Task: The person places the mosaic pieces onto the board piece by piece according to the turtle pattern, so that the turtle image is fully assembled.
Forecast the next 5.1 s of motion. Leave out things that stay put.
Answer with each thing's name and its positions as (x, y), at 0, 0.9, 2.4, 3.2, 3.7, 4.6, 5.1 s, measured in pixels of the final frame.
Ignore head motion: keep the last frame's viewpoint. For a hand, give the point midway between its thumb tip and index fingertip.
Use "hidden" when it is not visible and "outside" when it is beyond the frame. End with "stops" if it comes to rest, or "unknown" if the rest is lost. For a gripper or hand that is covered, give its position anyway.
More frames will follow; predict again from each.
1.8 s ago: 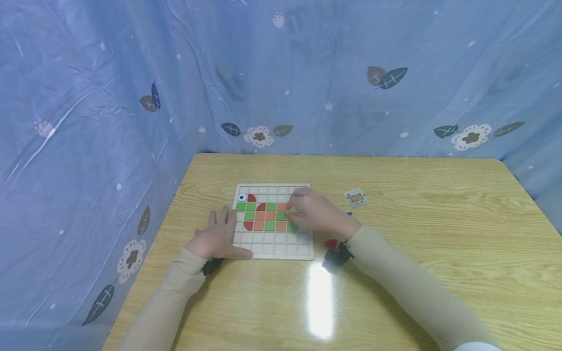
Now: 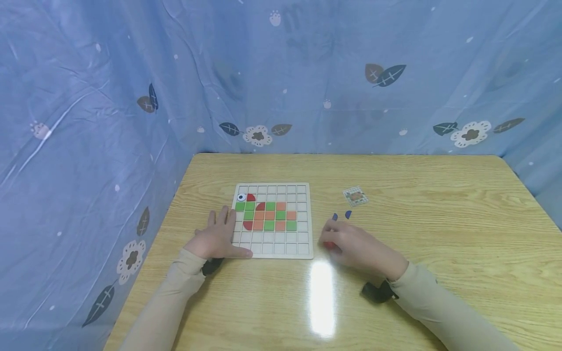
red quarter-circle mosaic piece: (329, 245) (326, 237) (292, 203) stops
right hand: (328, 248) (324, 242) (290, 210) (291, 209) (292, 207) (329, 212) (332, 220)

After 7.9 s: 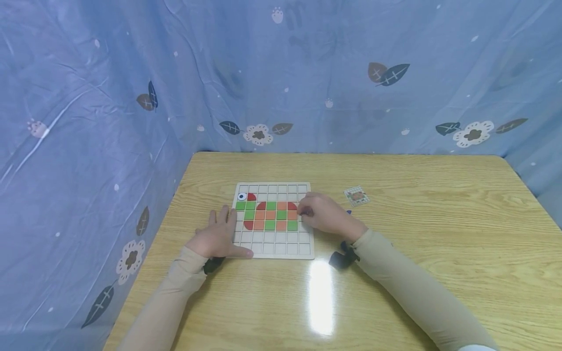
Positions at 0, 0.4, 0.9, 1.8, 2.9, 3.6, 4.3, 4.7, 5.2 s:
blue semicircle mosaic piece: (349, 212) (349, 212) (349, 212) hidden (347, 215) (342, 219) (326, 223) (300, 225) (272, 230)
right hand: (302, 217) (303, 216) (304, 215) (330, 207) (346, 220) (340, 223) (323, 226) (296, 231) (270, 236)

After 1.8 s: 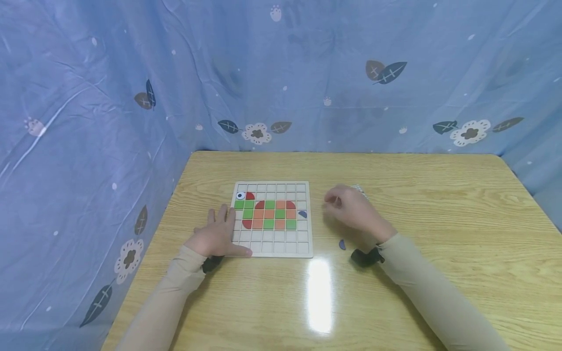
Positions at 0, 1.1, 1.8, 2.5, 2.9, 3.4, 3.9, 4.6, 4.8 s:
blue semicircle mosaic piece: hidden (345, 214) (340, 217) (324, 221) (298, 224) (270, 229) (259, 232) stops
right hand: (328, 205) (344, 219) (339, 222) (322, 224) (295, 230) (269, 234) (257, 237) stops

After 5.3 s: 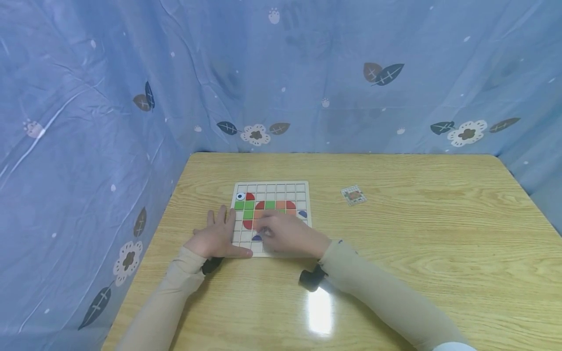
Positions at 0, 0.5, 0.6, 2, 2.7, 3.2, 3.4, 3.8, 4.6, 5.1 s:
blue semicircle mosaic piece: hidden hidden hidden (341, 243) (341, 241) (340, 241) (339, 243) (337, 244) (324, 239) (302, 235)
right hand: (262, 236) (292, 231) (295, 231) (340, 245) (341, 244) (339, 246) (340, 248) (338, 249) (322, 244) (300, 241)

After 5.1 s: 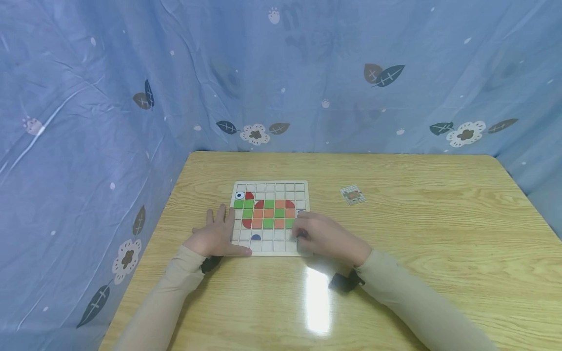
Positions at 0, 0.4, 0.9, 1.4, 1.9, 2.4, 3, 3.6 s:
blue semicircle mosaic piece: (301, 234) (283, 231) (280, 233) (280, 235) stops
right hand: (299, 240) (281, 236) (276, 237) (278, 240) (279, 236) (292, 214) (317, 194) unknown

